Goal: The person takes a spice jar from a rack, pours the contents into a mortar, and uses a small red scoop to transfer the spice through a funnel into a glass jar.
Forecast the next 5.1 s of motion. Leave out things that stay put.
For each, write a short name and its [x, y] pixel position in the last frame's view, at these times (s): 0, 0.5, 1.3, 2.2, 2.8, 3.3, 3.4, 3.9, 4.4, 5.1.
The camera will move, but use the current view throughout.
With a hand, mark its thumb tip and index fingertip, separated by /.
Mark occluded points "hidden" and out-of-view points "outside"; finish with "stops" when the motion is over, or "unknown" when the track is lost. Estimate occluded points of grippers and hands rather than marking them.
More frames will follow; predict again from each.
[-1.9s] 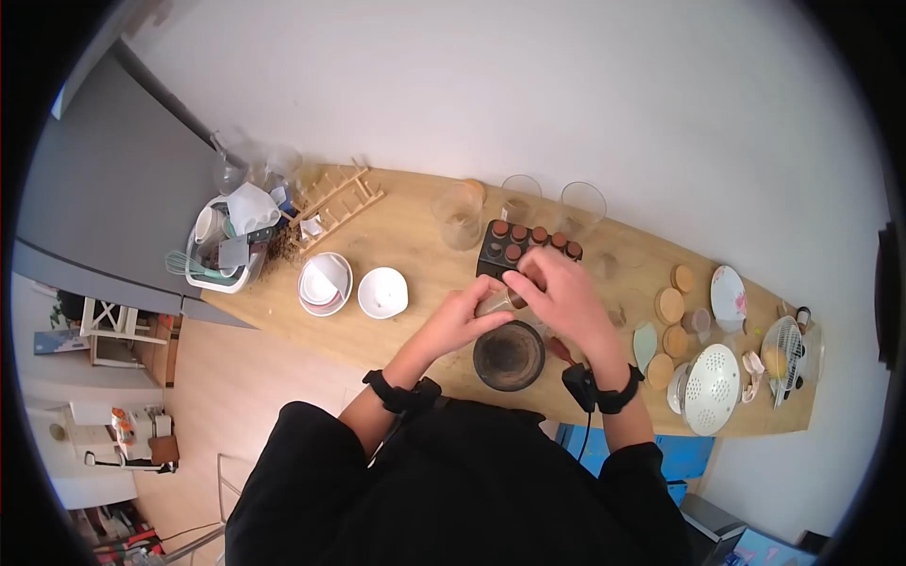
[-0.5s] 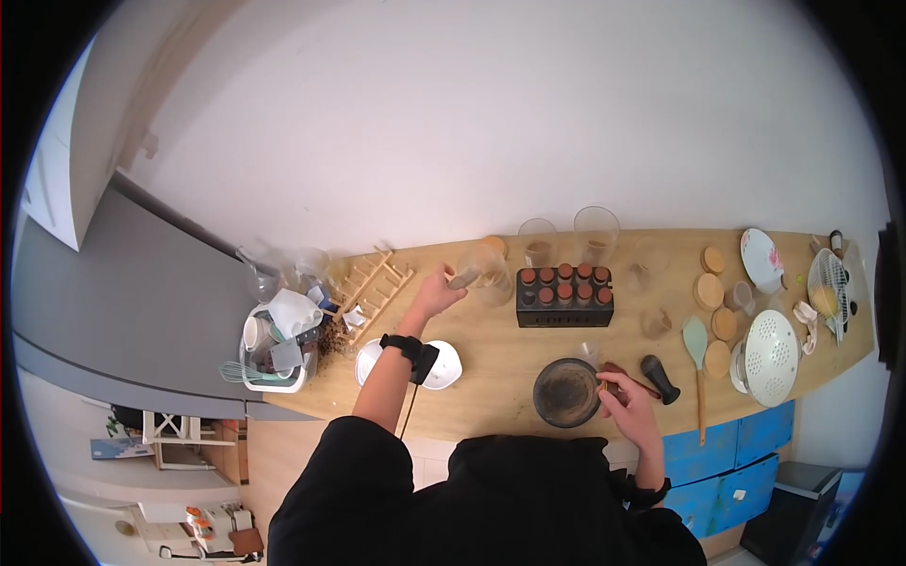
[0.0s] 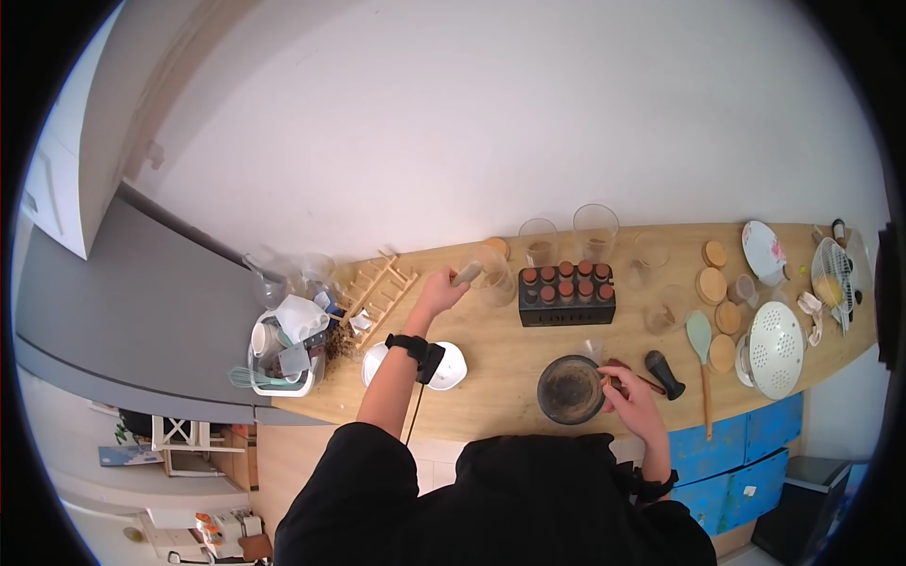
right hand: [606, 390]/[601, 373] [611, 390]/[608, 375] [622, 384]/[622, 373] [630, 391]/[631, 381] [625, 393]/[628, 381] [624, 396]/[627, 384] [624, 396]/[627, 385] [621, 395]/[624, 383] stops

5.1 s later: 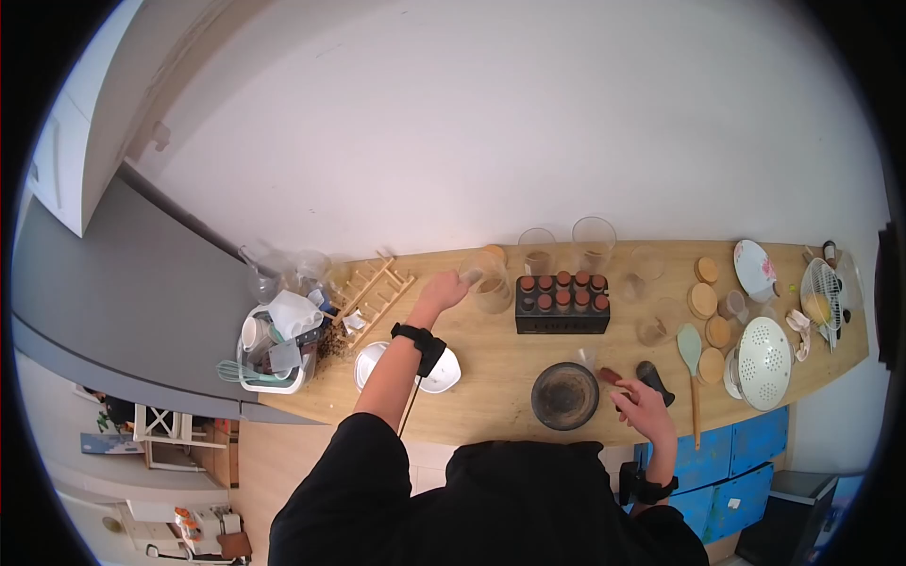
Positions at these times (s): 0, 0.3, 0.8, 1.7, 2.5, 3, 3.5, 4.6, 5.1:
clear glass spice tube: [470, 276] [471, 276] [469, 273] [471, 274] [471, 277] [471, 277] [471, 279] [464, 279] [454, 285]
right hand: [614, 397]/[620, 386] [613, 398]/[619, 387] [611, 400]/[617, 389] [616, 405]/[622, 395] [613, 407]/[618, 395] [609, 410]/[616, 400] [609, 410]/[614, 398] [505, 309]/[497, 324] [462, 274]/[460, 286]

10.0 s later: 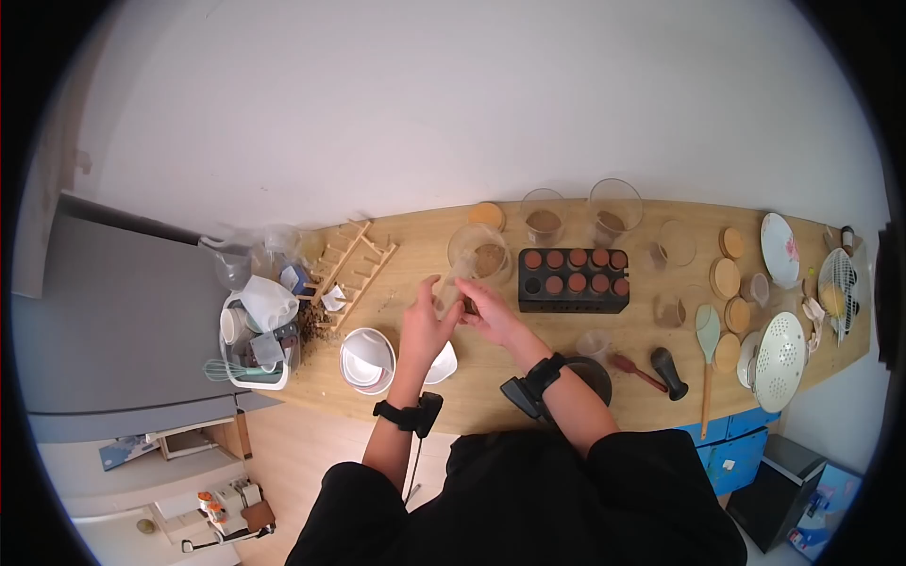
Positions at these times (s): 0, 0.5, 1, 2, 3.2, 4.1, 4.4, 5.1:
clear glass spice tube: [449, 290] [449, 292] [446, 288] [454, 287] [447, 288] [491, 419] [498, 427] [507, 438]
brown wooden tube cap: [470, 306] [470, 307] [467, 310] [468, 303] [467, 311] [506, 415] [523, 432] [528, 440]
left hand: [455, 299]/[436, 278] [454, 301]/[452, 300] [451, 291]/[439, 280] [447, 306]/[462, 283] [449, 306]/[440, 282] [479, 436]/[507, 424] [486, 445]/[494, 431] [501, 442]/[504, 432]
right hand: [462, 280]/[456, 287] [463, 281]/[445, 283] [461, 281]/[450, 294] [466, 272]/[453, 289] [466, 280]/[447, 286] [512, 424]/[494, 401] [523, 445]/[508, 425] [535, 429]/[513, 411]

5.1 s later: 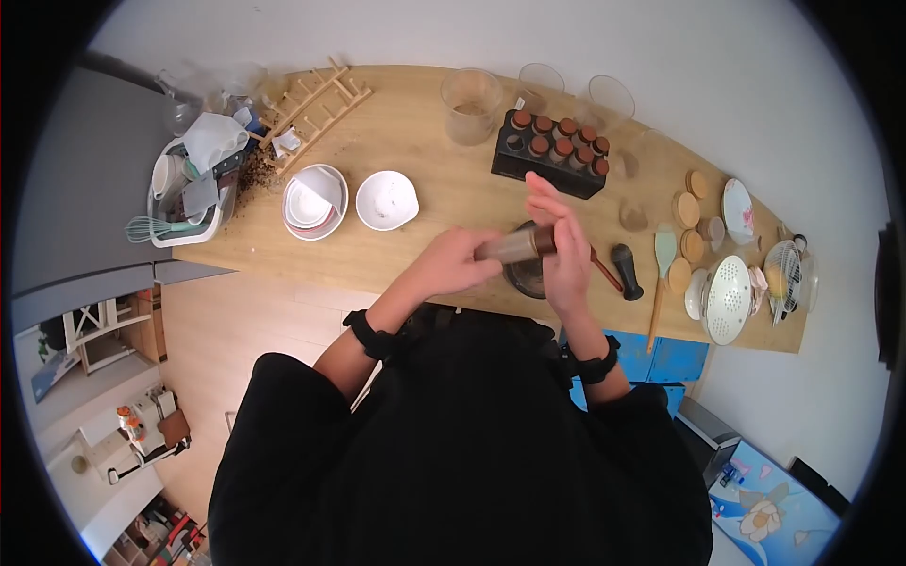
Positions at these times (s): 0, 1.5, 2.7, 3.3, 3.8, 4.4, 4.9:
clear glass spice tube: [507, 248] [527, 137] [516, 145] stops
brown wooden tube cap: [544, 239] [551, 124] [520, 133] stops
clear glass spice tube: [537, 156] hidden [545, 152] [574, 206] [555, 155] [506, 70] [516, 75]
brown wooden tube cap: [539, 144] hidden [589, 139] [610, 194] [613, 145] [631, 258] [623, 272]
left hand: [488, 266]/[492, 255] [478, 203]/[459, 151] [532, 187]/[526, 140] [598, 226]/[603, 192] [587, 179]/[578, 141] [527, 76]/[522, 54] [537, 77]/[524, 65]
right hand: [557, 222]/[533, 198] [552, 132]/[555, 107] [585, 130]/[603, 126] [638, 209]/[638, 200] [637, 161]/[636, 131] [649, 262]/[654, 240] [644, 275]/[648, 256]

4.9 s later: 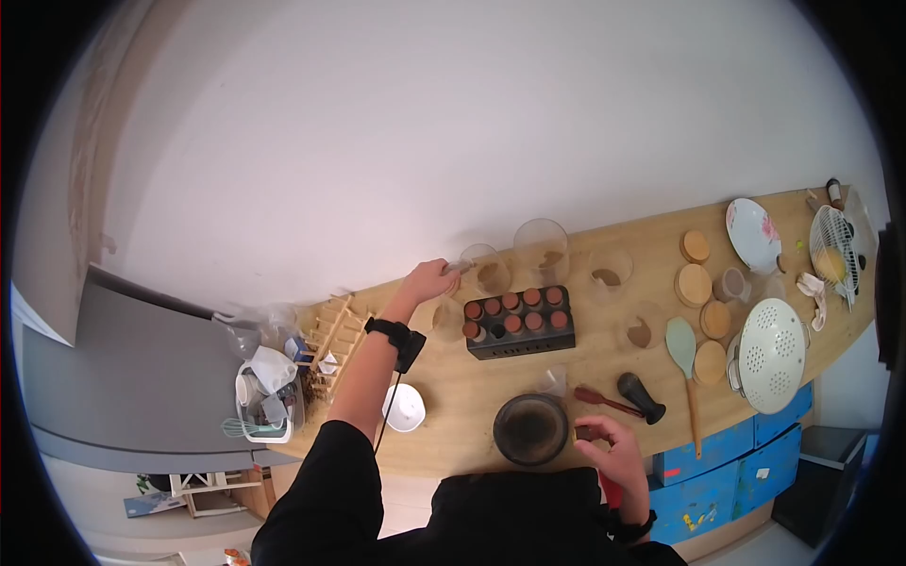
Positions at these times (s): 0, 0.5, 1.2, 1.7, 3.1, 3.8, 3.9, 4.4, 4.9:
clear glass spice tube: [456, 269] [466, 266] [469, 266] [467, 266] [469, 266] [449, 277] [439, 287] [431, 320] [434, 334]
brown wooden tube cap: [585, 432] [604, 442] [597, 433] [590, 431] hidden hidden hidden hidden hidden
left hand: [456, 277]/[446, 267] [472, 272]/[454, 269] [471, 273]/[454, 263] [471, 274]/[453, 263] [472, 275]/[453, 265] [446, 271]/[458, 280] [429, 279]/[450, 288] [417, 310]/[446, 327] [414, 334]/[447, 348]
right hand: [574, 446]/[579, 423] [596, 455]/[597, 436] [588, 445]/[590, 425] [583, 443]/[585, 424] unknown

